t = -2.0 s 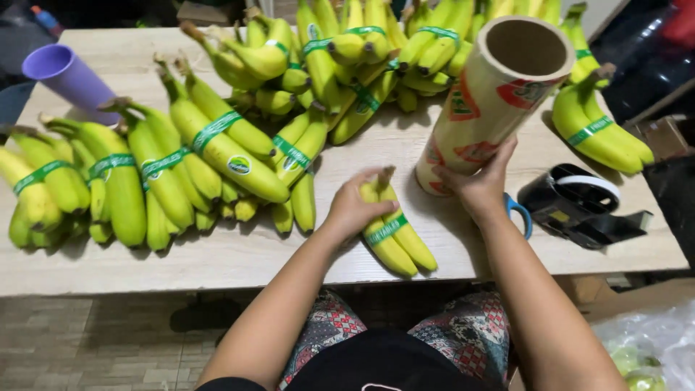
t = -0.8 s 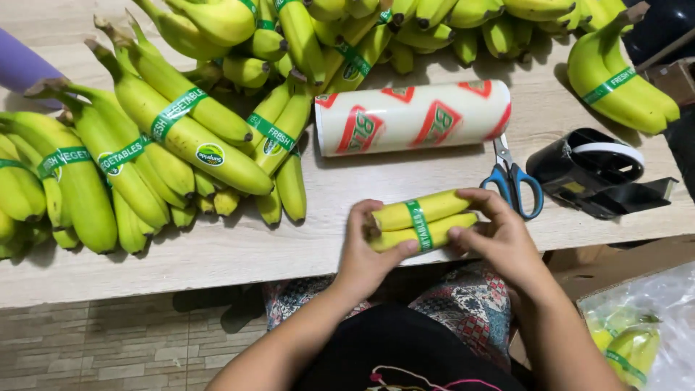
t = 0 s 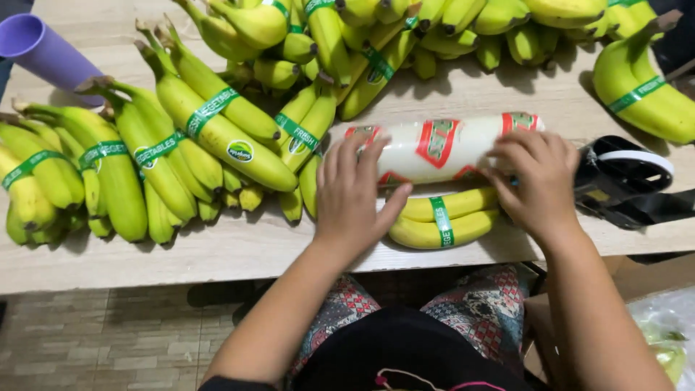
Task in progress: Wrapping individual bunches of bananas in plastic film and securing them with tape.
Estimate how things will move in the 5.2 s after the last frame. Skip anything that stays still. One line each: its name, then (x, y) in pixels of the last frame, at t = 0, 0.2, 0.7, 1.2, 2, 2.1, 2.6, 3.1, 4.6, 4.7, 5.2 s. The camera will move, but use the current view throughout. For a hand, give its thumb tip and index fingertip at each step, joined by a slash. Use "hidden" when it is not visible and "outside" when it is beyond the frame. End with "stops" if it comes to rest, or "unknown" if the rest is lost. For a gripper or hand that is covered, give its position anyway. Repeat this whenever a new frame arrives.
roll of plastic film with red logos: (434, 150) (451, 154) (447, 157) (442, 160) (441, 160) (446, 161) (448, 164) (451, 165) (444, 166) stops
blue-handled scissors: (513, 181) (534, 189) (543, 142) stops
black tape dispenser: (628, 182) (628, 182) (645, 168) stops
left hand: (404, 186)/(381, 141) (407, 161)/(383, 119) (393, 174)/(396, 145) (407, 177)/(405, 133) (423, 170)/(417, 134) (438, 175)/(427, 134) (440, 172)/(455, 157) (438, 176)/(454, 158) (434, 170)/(446, 166) stops
right hand: (486, 168)/(497, 151) (511, 216)/(523, 198) (556, 154)/(555, 144) (517, 169)/(527, 146) (508, 180)/(519, 152) (506, 183)/(517, 151) (514, 172)/(518, 158) (522, 161)/(526, 161) (522, 162)/(529, 162) (529, 161)/(525, 154) (526, 165)/(530, 164)

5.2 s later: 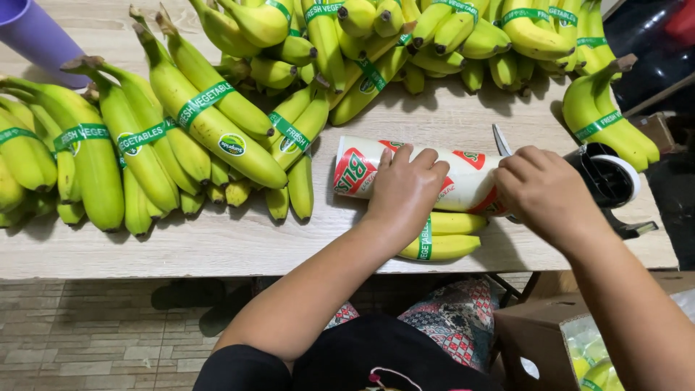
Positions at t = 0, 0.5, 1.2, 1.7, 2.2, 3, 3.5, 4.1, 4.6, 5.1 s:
pair of yellow bananas with green tape band: (433, 236) (433, 236) (433, 236) (456, 248) (601, 173) (491, 170) (471, 223) (476, 230) (479, 230) (488, 227)
roll of plastic film with red logos: (428, 178) (431, 175) (436, 168) (426, 159) (439, 180) (478, 236) (447, 246) stops
left hand: (419, 183)/(433, 178) (449, 182)/(448, 165) (439, 164)/(446, 157) (443, 131)/(446, 132) (459, 129)/(472, 144) (553, 155)/(548, 172) (506, 165)/(503, 166) (489, 189)/(477, 177) (494, 186)/(482, 178) (505, 187)/(494, 179)
right hand: (505, 183)/(509, 183) (529, 170)/(527, 175) (468, 224)/(480, 207) (442, 289)/(460, 225) (568, 214)/(594, 148) (483, 184)/(464, 177) (472, 209)/(464, 225) (533, 227)/(520, 241) (517, 246)/(504, 262) (511, 269)/(518, 267)

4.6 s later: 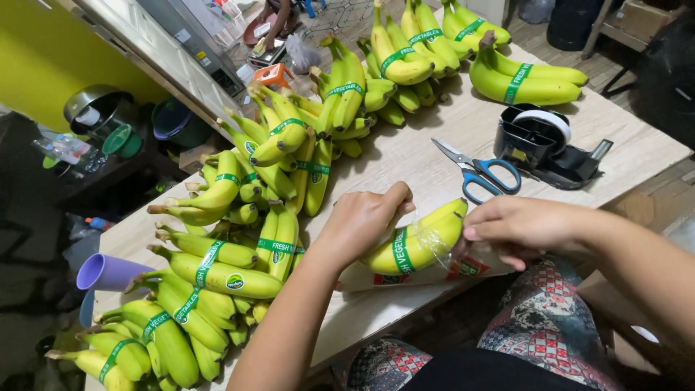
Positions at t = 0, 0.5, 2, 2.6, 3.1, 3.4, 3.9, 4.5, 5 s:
pair of yellow bananas with green tape band: (418, 243) (418, 239) (431, 260) (430, 255) (425, 253) (426, 253) (427, 255) (428, 263) (428, 264)
left hand: (409, 204)/(398, 202) (411, 202)/(404, 200) (396, 234)/(405, 239) (389, 229)/(400, 223) (397, 226)/(403, 228) (403, 230)/(407, 233) (414, 233)/(419, 226) (417, 238)/(427, 227) (407, 231)/(413, 221)
right hand: (465, 235)/(467, 254) (463, 260)/(460, 258) (462, 181)/(472, 164) (468, 183)/(462, 176) (446, 200)/(452, 212) (446, 180)/(450, 194) (453, 183)/(450, 192) (445, 204)/(458, 214) (447, 210)/(439, 221)

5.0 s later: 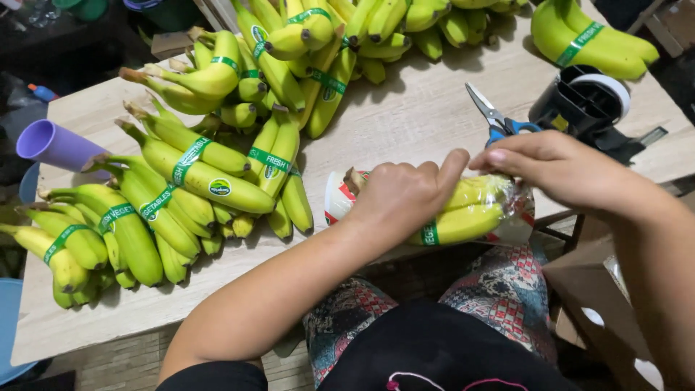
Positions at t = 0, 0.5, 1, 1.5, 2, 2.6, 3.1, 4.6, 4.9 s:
pair of yellow bananas with green tape band: (453, 213) (452, 210) (453, 210) (456, 211) (457, 207) (456, 204) (454, 197) (450, 200) (450, 204)
left hand: (434, 174)/(447, 164) (449, 179)/(449, 176) (447, 179)/(449, 175) (453, 179)/(452, 179) (446, 179)/(450, 175) (451, 179)/(449, 173) (445, 166)/(459, 159) (491, 163)/(480, 156) (495, 165)/(481, 167)
right hand: (489, 159)/(470, 170) (496, 193)/(496, 187) (491, 208)/(490, 197) (476, 214)/(495, 206) (506, 209)/(516, 203) (526, 198)/(538, 196) (539, 155)/(543, 157) (551, 125)/(553, 135) (534, 73)/(534, 83)

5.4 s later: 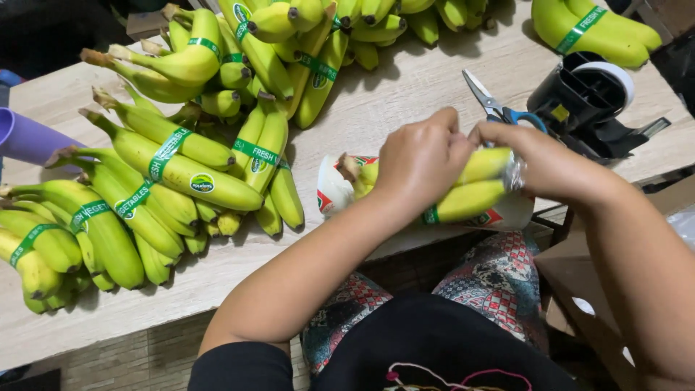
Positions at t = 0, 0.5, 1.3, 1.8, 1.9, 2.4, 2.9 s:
pair of yellow bananas with green tape band: (451, 190) (458, 204) (430, 185) (434, 188) (434, 188) (438, 167) (434, 171)
left hand: (467, 142)/(455, 146) (477, 144)/(474, 141) (402, 228)/(385, 205) (386, 181)/(382, 185) (380, 179)/(376, 178) (374, 208)/(379, 190) (372, 209)/(381, 212)
right hand: (501, 183)/(479, 167) (462, 201)/(467, 165) (450, 180)/(457, 156) (453, 183)/(447, 156) (453, 180)/(446, 161) (463, 162)/(458, 140) (457, 166)/(452, 143)

